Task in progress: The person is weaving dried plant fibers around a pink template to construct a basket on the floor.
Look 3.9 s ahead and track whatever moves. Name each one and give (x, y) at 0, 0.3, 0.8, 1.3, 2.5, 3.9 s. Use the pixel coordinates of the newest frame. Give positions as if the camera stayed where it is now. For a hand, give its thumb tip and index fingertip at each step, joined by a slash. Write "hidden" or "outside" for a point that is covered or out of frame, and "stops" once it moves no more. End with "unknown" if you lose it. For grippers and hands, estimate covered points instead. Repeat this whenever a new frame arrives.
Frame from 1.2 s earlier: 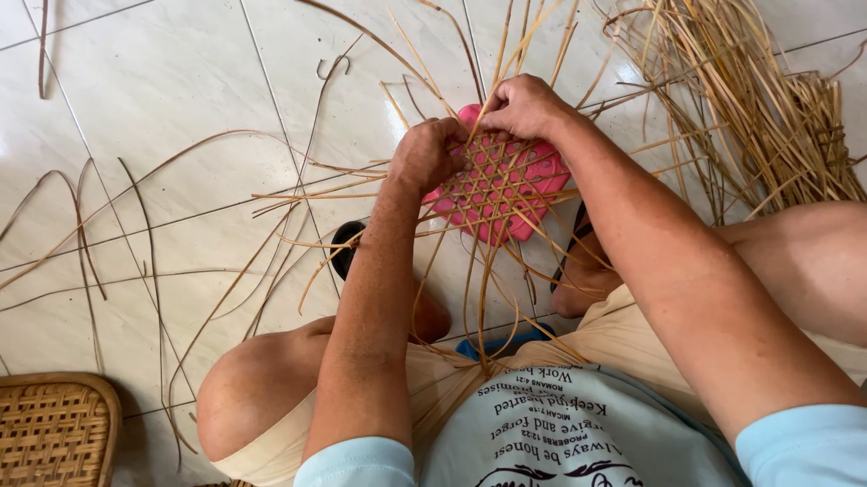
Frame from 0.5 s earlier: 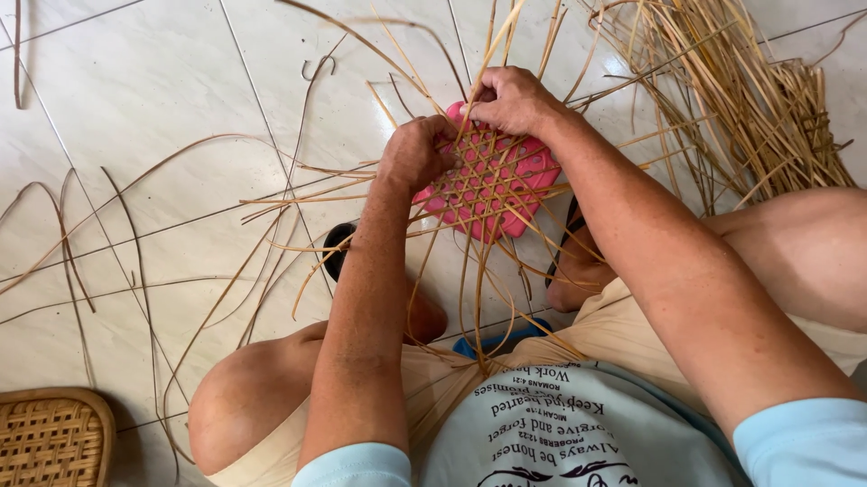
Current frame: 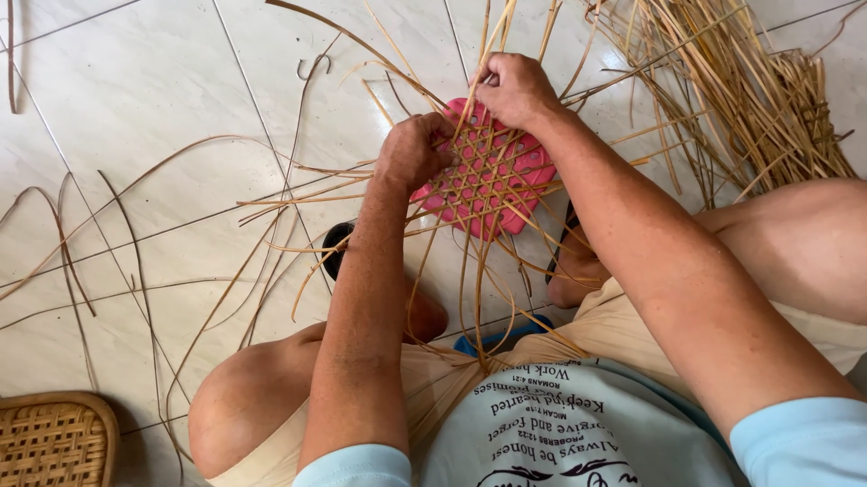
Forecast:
right hand: (482, 89)/(476, 90) (447, 128)/(451, 114) (462, 118)/(468, 108) (470, 109)/(476, 94) (464, 118)/(469, 109) (494, 111)/(490, 105)

